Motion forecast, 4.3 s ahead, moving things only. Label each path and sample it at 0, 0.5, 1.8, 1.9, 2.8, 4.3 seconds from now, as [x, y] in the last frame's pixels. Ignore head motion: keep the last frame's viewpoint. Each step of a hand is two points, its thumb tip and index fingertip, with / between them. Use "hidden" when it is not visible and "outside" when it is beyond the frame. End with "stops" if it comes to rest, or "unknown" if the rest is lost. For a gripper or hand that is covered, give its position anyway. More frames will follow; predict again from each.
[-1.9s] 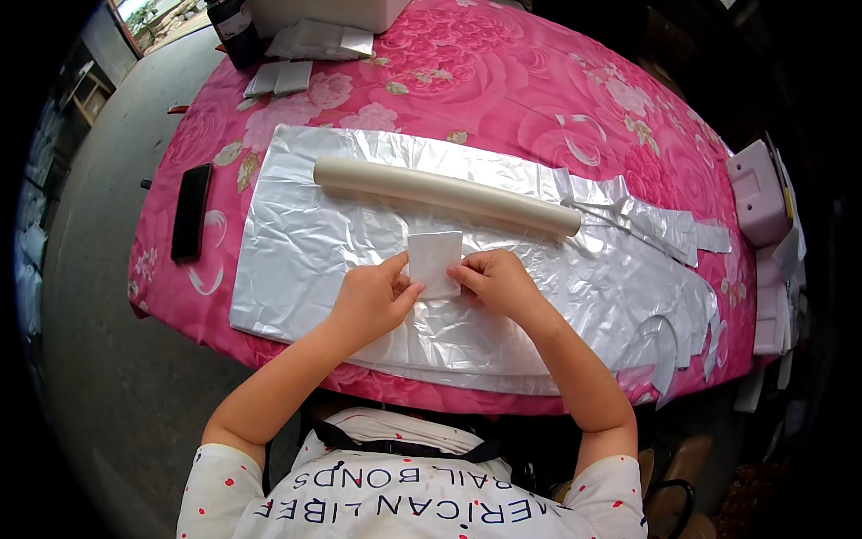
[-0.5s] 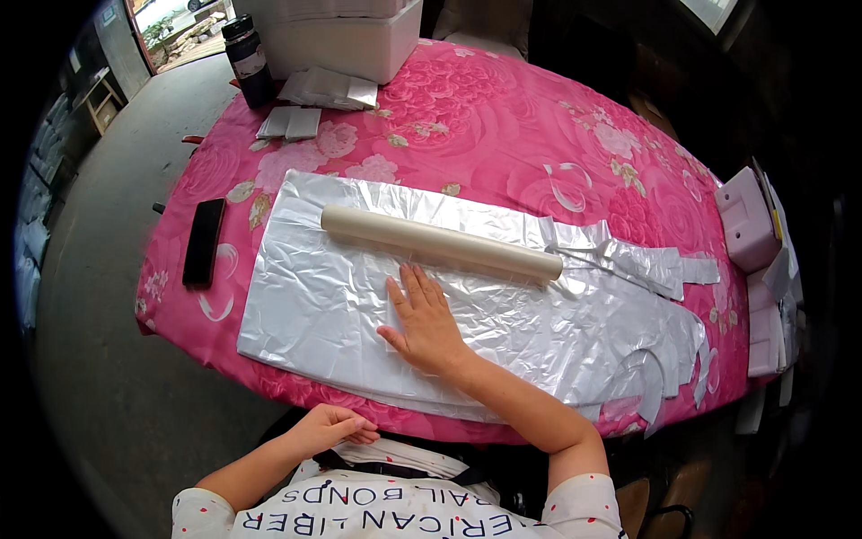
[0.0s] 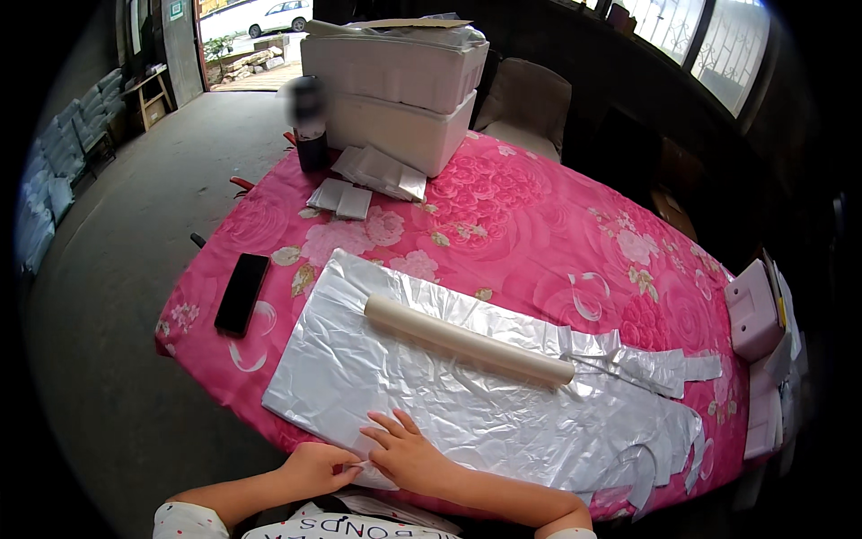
white plastic tube: [467, 344] [467, 344] [470, 345] [467, 344] [500, 411] [519, 431]
folded translucent plastic sheet: [373, 474] [358, 258] [349, 199] stops
left hand: [360, 472]/[357, 465] [348, 251]/[350, 236] unknown
right hand: [379, 465]/[375, 456] [420, 428]/[419, 417] [512, 376]/[521, 349] [510, 376]/[518, 349] [503, 455]/[517, 424] [482, 513]/[500, 510]

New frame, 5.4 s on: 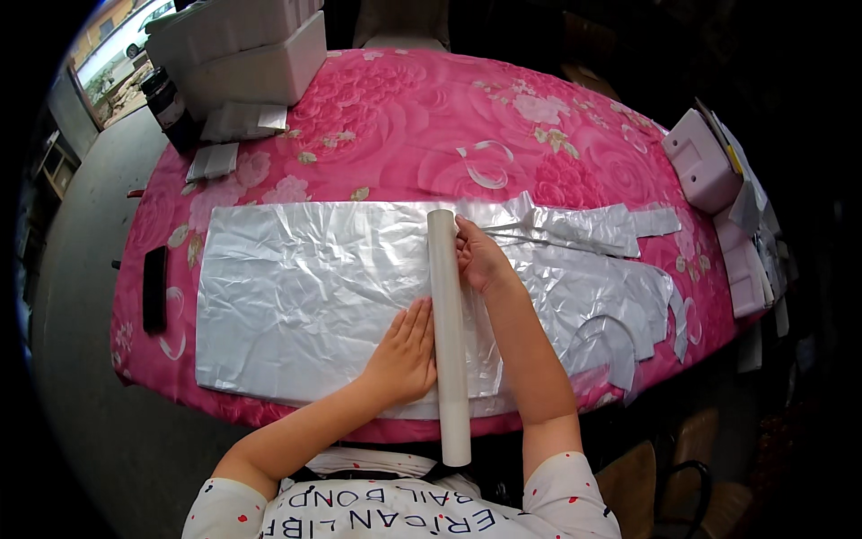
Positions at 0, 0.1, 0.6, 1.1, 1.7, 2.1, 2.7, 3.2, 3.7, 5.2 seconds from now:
white plastic tube: [448, 337] [448, 337] [448, 337] [448, 337] [445, 336] [361, 334] [247, 335] [234, 330] [270, 319] [318, 385]
thin translucent plastic sheet: [357, 296] [357, 296] [487, 246] [364, 293] [424, 300] [360, 293] [243, 293] [212, 290] [236, 292] [292, 361]
left hand: [433, 358]/[432, 310] [433, 358]/[431, 311] [431, 360]/[429, 312] [437, 348]/[435, 310] [400, 216]/[420, 228] [284, 228]/[296, 218] [209, 410]/[201, 386] [260, 444]/[250, 396] [297, 440]/[302, 425] [291, 442]/[303, 451]
right hand: [461, 214]/[444, 226] [475, 206]/[460, 206] [553, 145]/[533, 128] [238, 340]/[241, 289] [462, 358]/[457, 315] [309, 400]/[298, 353] [229, 365]/[214, 335] [204, 320]/[227, 278] [235, 334]/[244, 296] [362, 249]/[367, 241]

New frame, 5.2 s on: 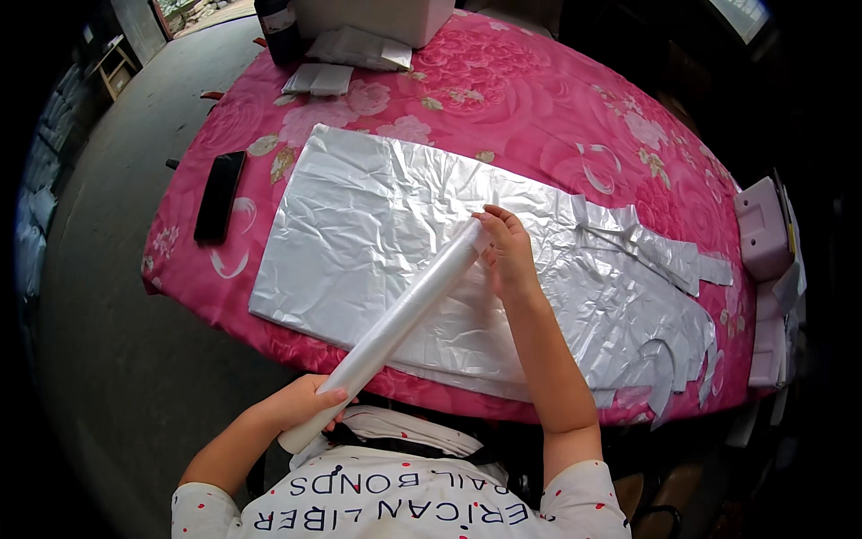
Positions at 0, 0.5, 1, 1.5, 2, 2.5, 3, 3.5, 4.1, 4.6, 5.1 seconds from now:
white plastic tube: [387, 337] [378, 343] [316, 407] [431, 309] [433, 309] [542, 248] [455, 284] [466, 201] stops
thin translucent plastic sheet: [408, 310] [401, 316] [511, 261] [447, 276] [449, 257] [445, 265] [445, 265] [445, 265] [430, 300] [441, 250] [439, 249]
left hand: [349, 393]/[351, 403] [339, 400]/[346, 409] [256, 447]/[272, 430] [408, 339]/[408, 297] [424, 411]/[438, 347] [433, 414]/[443, 353] [413, 391]/[444, 370] [390, 396]/[421, 384] [398, 362]/[425, 335] [419, 307]/[414, 262] [443, 340]/[433, 278]
right hand: [485, 212]/[484, 205] [462, 244]/[465, 252] [592, 203]/[590, 209] [497, 196]/[495, 202] [508, 201]/[517, 186] [549, 272]/[560, 240] [477, 301]/[467, 265] [469, 282]/[441, 251] [449, 333]/[430, 309] [451, 288]/[453, 298] [452, 295]/[462, 250]

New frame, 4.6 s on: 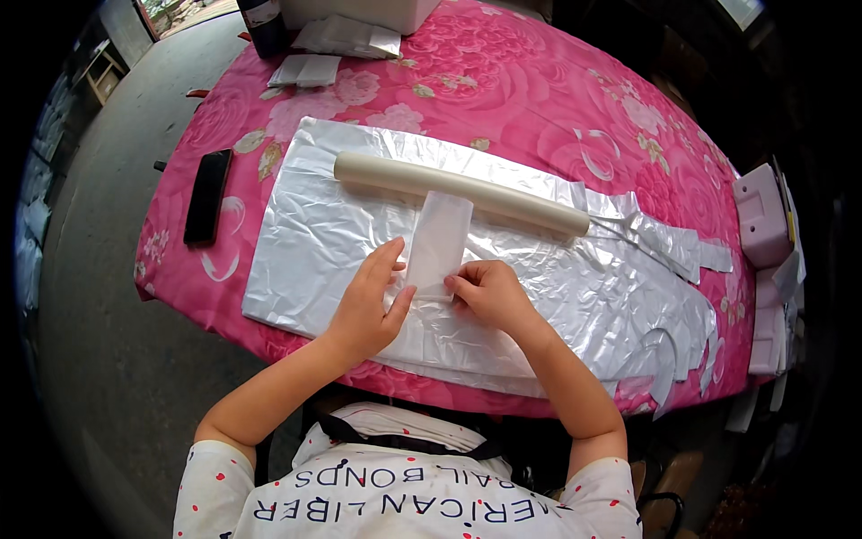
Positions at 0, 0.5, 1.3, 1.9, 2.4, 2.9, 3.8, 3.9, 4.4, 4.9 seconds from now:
thin translucent plastic sheet: [439, 247] [437, 246] [431, 284] [424, 255] [441, 263] [439, 256] [326, 351] [325, 333] [313, 74] [328, 69]
left hand: [418, 303]/[411, 257] [443, 335]/[431, 272] [407, 325]/[432, 300] [409, 269]/[389, 220] [450, 301]/[438, 231] [449, 309]/[423, 230] [326, 364]/[323, 350] [332, 351]/[330, 332] [304, 78]/[294, 71] [325, 84]/[306, 66]
right hand: [450, 282]/[452, 292] [451, 289]/[460, 242] [454, 303]/[438, 292] [448, 265]/[449, 273] [450, 265]/[453, 276] [469, 287]/[480, 276] [349, 353]/[345, 341] [351, 339]/[348, 329] [411, 361]/[400, 342] [418, 359]/[408, 341]

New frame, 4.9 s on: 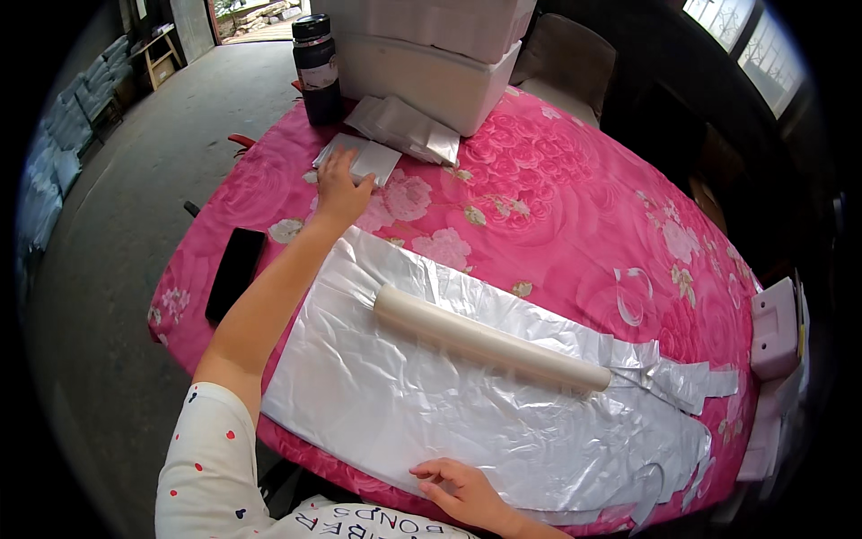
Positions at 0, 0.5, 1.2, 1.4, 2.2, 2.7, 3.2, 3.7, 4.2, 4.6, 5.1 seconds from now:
white plastic tube: [490, 344] [497, 345] [530, 434] [532, 437] [540, 441] [541, 440] [552, 450] [544, 443] [547, 448] [546, 454] [554, 464]
thin translucent plastic sheet: hidden hidden [609, 452] [609, 452] [609, 452] [600, 441] [630, 495] [470, 423] [535, 473] stops
left hand: [368, 179]/[351, 153] [441, 412]/[458, 374] [527, 480]/[547, 442] [530, 482]/[548, 445] [534, 489]/[552, 454] [536, 489]/[553, 459] [563, 501]/[567, 468] [344, 380]/[344, 379] [465, 436]/[491, 415] [519, 458]/[538, 419] [524, 460]/[540, 418]
right hand: [425, 485]/[418, 467] [549, 415]/[568, 382] [645, 444]/[657, 426] [663, 451]/[670, 443] [634, 442]/[649, 425] [670, 449]/[674, 446] [563, 504]/[575, 495] [492, 528]/[516, 519] [496, 529]/[506, 522] [502, 530]/[510, 528] [595, 343]/[579, 345]

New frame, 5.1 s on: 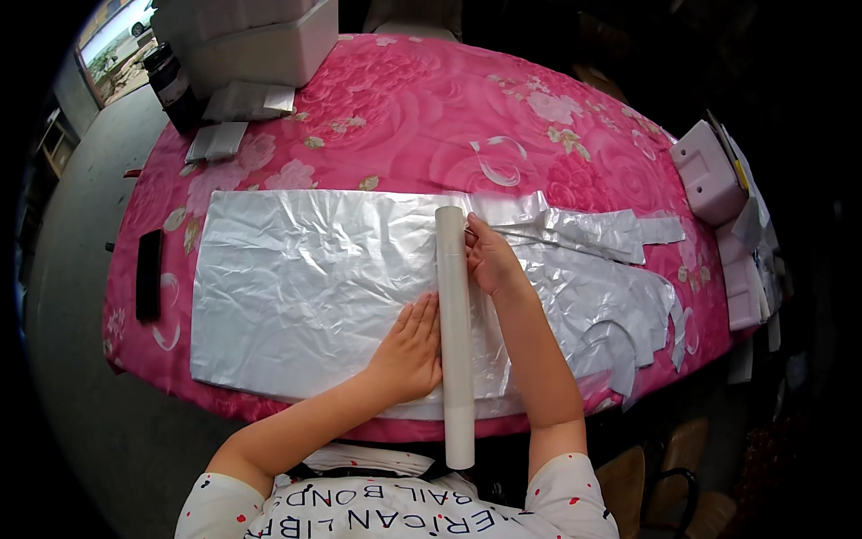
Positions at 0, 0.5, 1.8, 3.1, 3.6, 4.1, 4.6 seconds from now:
white plastic tube: [455, 336] [455, 336] [455, 336] [319, 344] [248, 337] [208, 334] [230, 309]
thin translucent plastic sheet: [357, 303] [491, 246] [396, 244] [347, 296] [273, 273] [232, 287] [271, 243]
left hand: [444, 355]/[442, 305] [443, 356]/[441, 306] [344, 298]/[301, 246] [196, 276]/[235, 272] [199, 405]/[214, 389] [255, 437]/[235, 394] [293, 438]/[294, 420]
right hand: [472, 214]/[458, 222] [518, 136]/[496, 116] [509, 208]/[539, 172] [298, 434]/[265, 391] [250, 355]/[228, 320] [203, 309]/[224, 257] [213, 316]/[229, 277]

